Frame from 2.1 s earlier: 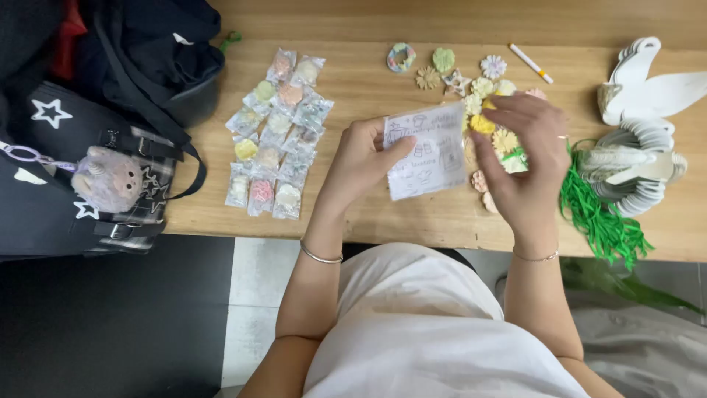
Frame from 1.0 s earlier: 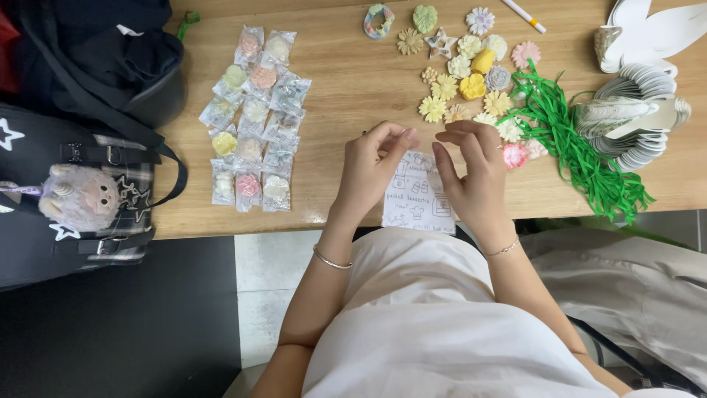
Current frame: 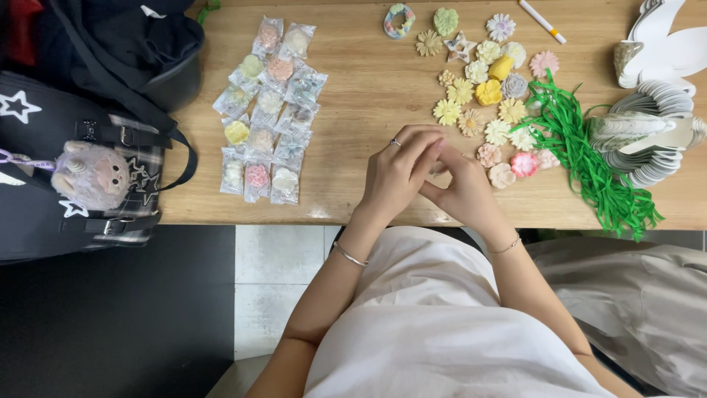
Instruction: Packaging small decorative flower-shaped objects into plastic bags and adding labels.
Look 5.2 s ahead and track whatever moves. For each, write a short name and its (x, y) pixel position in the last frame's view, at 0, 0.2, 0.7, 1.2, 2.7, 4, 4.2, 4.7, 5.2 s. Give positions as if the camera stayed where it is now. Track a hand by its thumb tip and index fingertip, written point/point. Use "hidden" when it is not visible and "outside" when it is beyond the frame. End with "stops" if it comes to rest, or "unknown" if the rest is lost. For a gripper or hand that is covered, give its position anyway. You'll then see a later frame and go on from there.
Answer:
clear plastic bag with printed label: (437, 172) (438, 186) (410, 196) (381, 174) (380, 164) (396, 182) (403, 175) (443, 165) (431, 168)
blue floral ring ornament: (399, 21) (399, 21) (399, 21) (399, 21) (457, 28) (518, 41) (497, 51) (466, 92) (468, 84)
left hand: (439, 144)/(439, 136) (445, 163)/(446, 152) (416, 234)/(428, 154) (396, 196)/(379, 145) (387, 184)/(379, 138) (406, 203)/(398, 156) (417, 199)/(406, 147) (435, 183)/(452, 145) (425, 187)/(443, 151)
right hand: (416, 180)/(422, 155) (420, 197)/(424, 182) (416, 223)/(397, 209) (427, 88)/(424, 66) (443, 66)/outside (569, 40)/(502, 24) (555, 40)/(486, 18) (515, 56)/(452, 69) (516, 52)/(445, 66)

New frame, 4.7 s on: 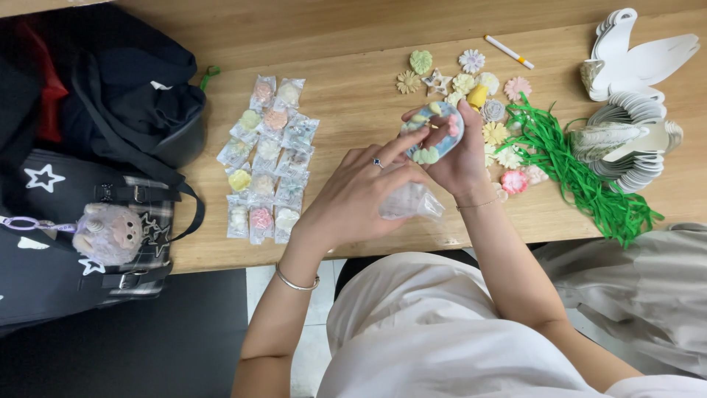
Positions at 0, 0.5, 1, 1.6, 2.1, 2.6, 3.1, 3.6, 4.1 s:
clear plastic bag with printed label: (411, 202) (401, 206) (387, 214) (400, 228) (404, 229) (404, 229) (402, 226) stops
blue floral ring ornament: (432, 132) (432, 125) (433, 111) (434, 93) (437, 92) (429, 102) (432, 111) (427, 118) (419, 124)
left hand: (406, 219)/(416, 184) (398, 224)/(409, 190) (403, 233)/(406, 193) (417, 246)/(418, 208) (420, 246)/(420, 208) (418, 247)/(420, 210) (415, 245)/(416, 211) (416, 243)/(416, 209) (413, 240)/(412, 206)
right hand: (468, 98)/(415, 114) (469, 95)/(408, 112) (477, 100)/(423, 90) (474, 97)/(410, 92) (476, 100)/(411, 92) (455, 115)/(420, 93) (424, 120)/(435, 87) (425, 121)/(431, 99) (437, 115)/(425, 97)

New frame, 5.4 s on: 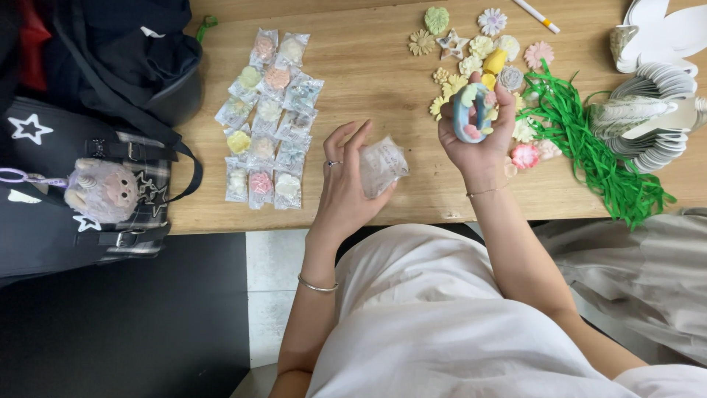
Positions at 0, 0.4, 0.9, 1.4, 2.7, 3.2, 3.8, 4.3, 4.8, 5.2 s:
clear plastic bag with printed label: (382, 165) (380, 152) (380, 158) (398, 160) (387, 152) (384, 140) (393, 150) (392, 148) (418, 167) (420, 161)
blue floral ring ornament: (474, 113) (445, 126) (418, 151) (420, 151) (419, 138) (402, 132) (399, 148) (391, 155) (416, 177) (418, 170)
left hand: (393, 183)/(365, 120) (392, 172)/(355, 107) (382, 179)/(377, 115) (386, 188)/(399, 126) (363, 151)/(374, 140) (376, 138)/(379, 126) (395, 150)/(395, 133) (394, 143)/(386, 118) (382, 157)/(398, 135) (392, 139)/(412, 136)
right hand: (499, 84)/(476, 76) (466, 91)/(428, 92) (422, 125)/(410, 132) (431, 126)/(421, 134) (438, 110)/(422, 110) (459, 109)/(416, 102) (452, 128)/(433, 121) (439, 137)/(435, 124) (441, 142)/(455, 133) (446, 139)/(470, 96)

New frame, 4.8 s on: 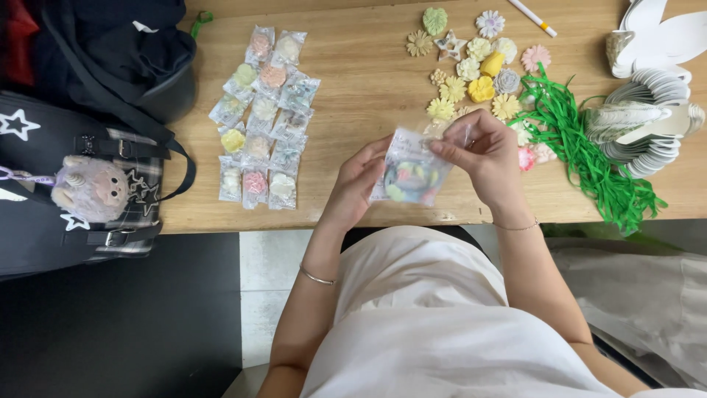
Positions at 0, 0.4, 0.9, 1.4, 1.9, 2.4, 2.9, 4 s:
clear plastic bag with printed label: (414, 169) (416, 163) (414, 162) (421, 163) (423, 157) (414, 156) (356, 107) (326, 46)
blue floral ring ornament: (412, 179) (414, 172) (413, 172) (422, 171) (425, 163) (414, 159) (358, 111) (327, 49)
left hand: (378, 158)/(394, 137) (389, 141)/(408, 138) (389, 148)/(372, 124) (422, 186)/(419, 141) (410, 177)/(409, 143) (398, 167)/(391, 149) (358, 115)/(344, 109) (335, 61)/(311, 40)
right hand: (436, 145)/(451, 136) (442, 142)/(467, 99) (453, 139)/(453, 148) (457, 133)/(459, 146) (449, 139)/(443, 139) (436, 132)/(438, 129) (436, 127)/(434, 129) (459, 161)/(455, 160)

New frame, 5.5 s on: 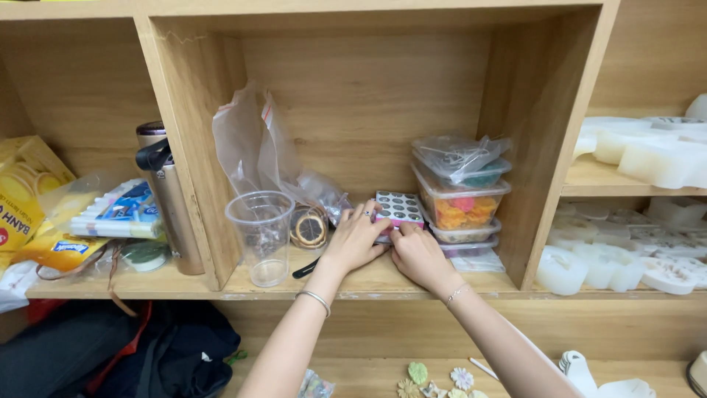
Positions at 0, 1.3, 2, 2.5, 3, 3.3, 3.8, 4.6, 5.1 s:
clear plastic bag with printed label: hidden (394, 244) (457, 233) (403, 341) outside outside outside outside outside
left hand: (382, 247)/(388, 226) (384, 249)/(382, 233) (424, 260)/(411, 213) (398, 340)/(394, 318) outside/(387, 358) outside/(368, 366) outside outside outside
right hand: (396, 248)/(397, 237) (400, 255)/(407, 251) (501, 249)/(515, 231) (443, 330)/(448, 301) (411, 382)/(406, 374) (408, 397)/outside outside outside outside

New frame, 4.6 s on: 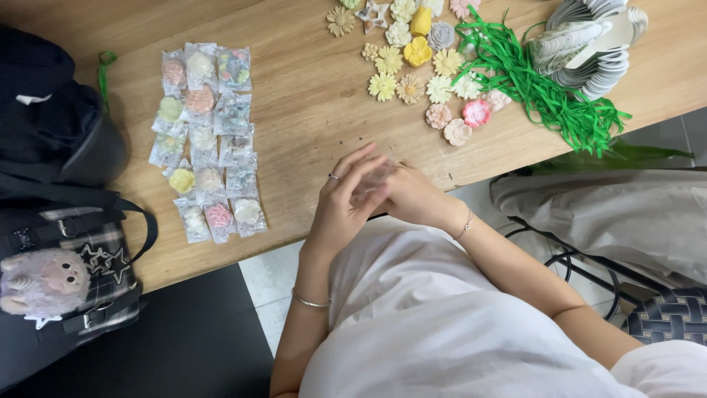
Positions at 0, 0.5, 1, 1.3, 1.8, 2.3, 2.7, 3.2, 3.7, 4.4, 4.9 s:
clear plastic bag with printed label: (376, 182) (365, 199) (337, 202) (337, 206) (350, 200) (345, 207) stops
beige daisy ornament: (340, 20) (340, 20) (340, 20) (336, 35) (298, 10) (322, 34) (338, 48) (359, 94) (372, 61) (371, 63) (366, 82)
left hand: (383, 180)/(381, 162) (375, 237)/(363, 174) (351, 225)/(327, 180) (348, 229)/(328, 184) (360, 226)/(345, 177) (355, 235)/(336, 186) stops
right hand: (371, 198)/(369, 189) (380, 220)/(375, 219) (360, 61)/(356, 18) (356, 56)/(350, 29) (334, 65)/(342, 17) (401, 15)/outside (399, 32)/outside (421, 71)/(377, 13) (433, 41)/(363, 36) (431, 41)/(355, 39) (425, 52)/(354, 44)

